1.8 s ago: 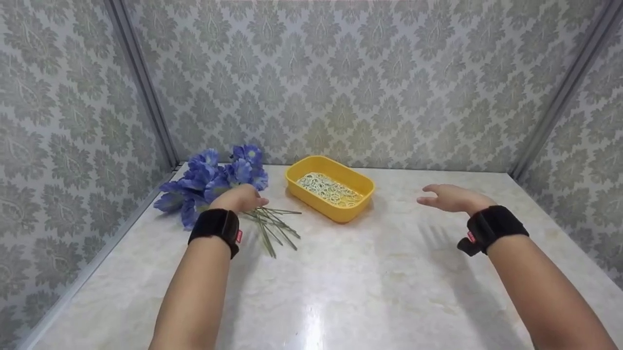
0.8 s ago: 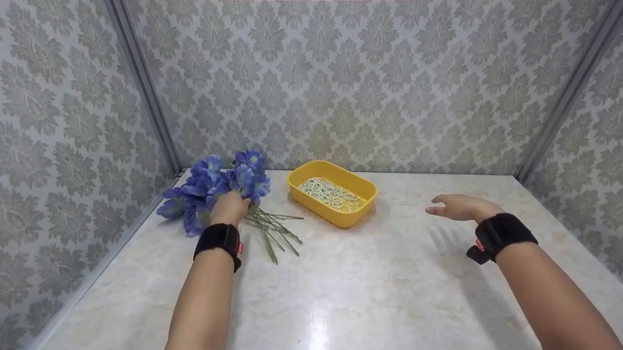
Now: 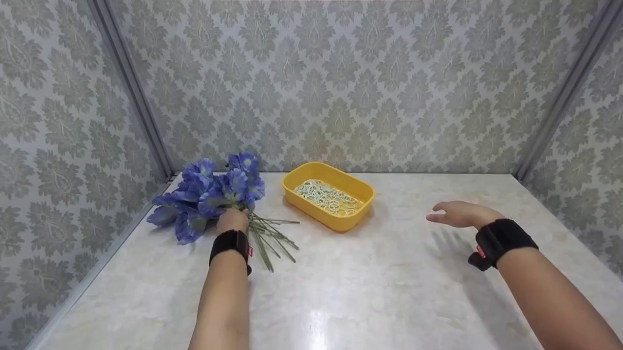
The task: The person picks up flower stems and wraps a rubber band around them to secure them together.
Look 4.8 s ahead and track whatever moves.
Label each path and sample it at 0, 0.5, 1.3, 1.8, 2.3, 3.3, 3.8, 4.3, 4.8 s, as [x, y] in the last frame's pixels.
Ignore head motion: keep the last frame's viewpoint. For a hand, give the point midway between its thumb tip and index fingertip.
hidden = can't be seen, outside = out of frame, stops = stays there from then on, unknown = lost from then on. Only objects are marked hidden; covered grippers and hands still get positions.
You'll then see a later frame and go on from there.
bunch of blue artificial flowers: [218, 202] [221, 201] [219, 198] [214, 198] [213, 194] [215, 181] [232, 173] hidden hidden
left hand: [237, 214] [244, 213] [236, 210] [236, 206] [227, 211] [229, 200] [245, 195] unknown
right hand: [424, 212] [425, 214] [428, 217] [429, 219] [427, 218] [412, 209] [375, 191] [333, 194] [310, 209]

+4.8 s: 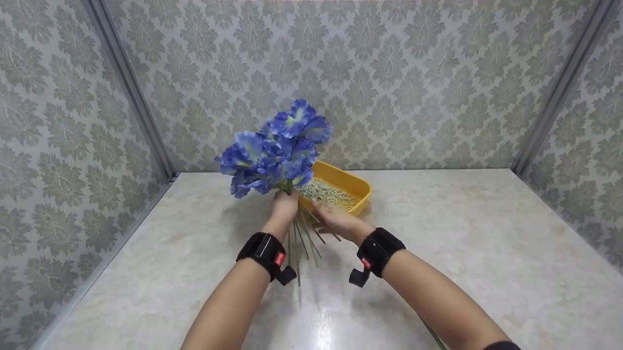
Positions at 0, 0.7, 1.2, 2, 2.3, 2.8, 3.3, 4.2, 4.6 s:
right hand: [306, 206] [300, 216] [303, 223] [313, 223] [317, 218] [321, 214] [320, 217] [323, 220] [323, 221]

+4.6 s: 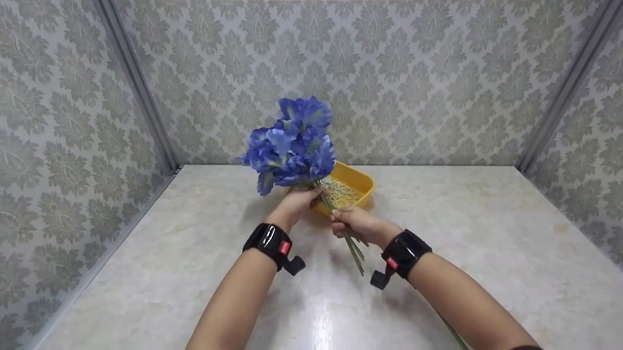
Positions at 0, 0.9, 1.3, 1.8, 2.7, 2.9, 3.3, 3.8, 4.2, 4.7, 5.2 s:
bunch of blue artificial flowers: [301, 163] [299, 161] [297, 161] [272, 162] [253, 165] [253, 165] [255, 165] [262, 165] stops
pale rubber band: hidden hidden hidden hidden hidden hidden hidden hidden hidden [339, 190] [345, 171]
left hand: [321, 188] [315, 186] [312, 184] [293, 186] [274, 187] [274, 186] [275, 185] [278, 188] [283, 187] [279, 190] [283, 187]
right hand: [326, 215] [319, 212] [316, 200] [337, 189] [336, 204] [335, 204] [335, 205] [333, 204] [332, 204] [336, 189] [342, 171]

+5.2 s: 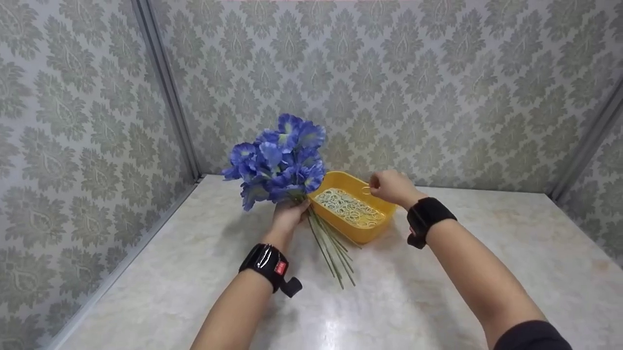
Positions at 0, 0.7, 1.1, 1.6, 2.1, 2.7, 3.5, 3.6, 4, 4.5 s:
bunch of blue artificial flowers: [287, 179] [293, 177] [305, 178] [309, 177] [309, 177] [315, 180] [324, 182] [323, 182] [328, 182] [333, 183]
pale rubber band: [368, 191] [373, 217] [371, 235] [364, 238] [364, 239] [358, 230] [352, 217] [351, 216] [353, 212] [362, 212]
left hand: [306, 203] [312, 201] [325, 202] [328, 199] [328, 199] [333, 203] [340, 207] [342, 208] [343, 208] [348, 209]
right hand: [365, 190] [372, 214] [372, 232] [365, 235] [366, 236] [359, 228] [354, 214] [355, 213] [358, 205] [372, 204]

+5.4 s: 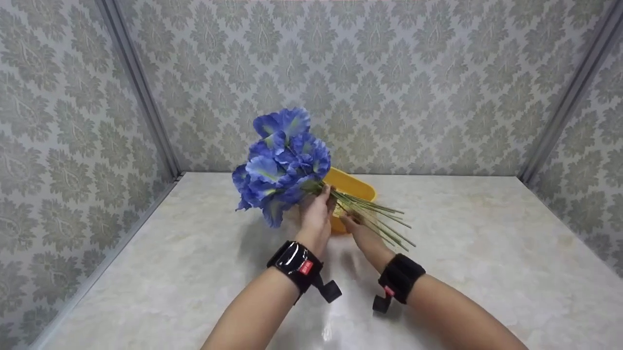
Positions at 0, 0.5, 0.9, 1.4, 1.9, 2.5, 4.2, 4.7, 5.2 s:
bunch of blue artificial flowers: [298, 176] [296, 172] [297, 172] [307, 171] [304, 166] [310, 169] [309, 165] stops
pale rubber band: [342, 209] [333, 217] [331, 216] [342, 208] [347, 208] [355, 208] [353, 197] [341, 206] [346, 205]
left hand: [324, 184] [325, 185] [324, 192] [332, 196] [327, 192] [333, 193] [339, 177] [334, 180] [325, 177]
right hand: [334, 212] [322, 227] [324, 222] [340, 200] [351, 208] [376, 186] [336, 212] [329, 221] [344, 205]

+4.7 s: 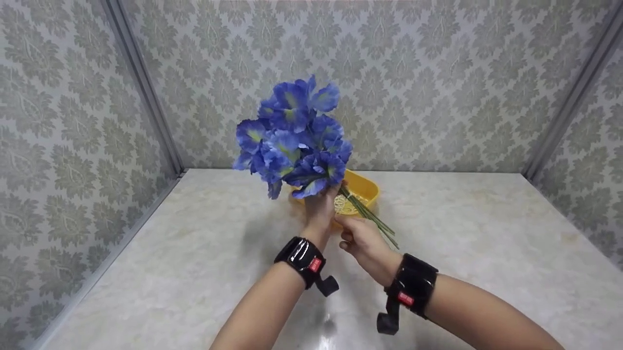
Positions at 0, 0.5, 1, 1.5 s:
pale rubber band: [345, 202] [349, 201] [358, 204] [360, 207]
right hand: [332, 218] [348, 201] [364, 206] [369, 212]

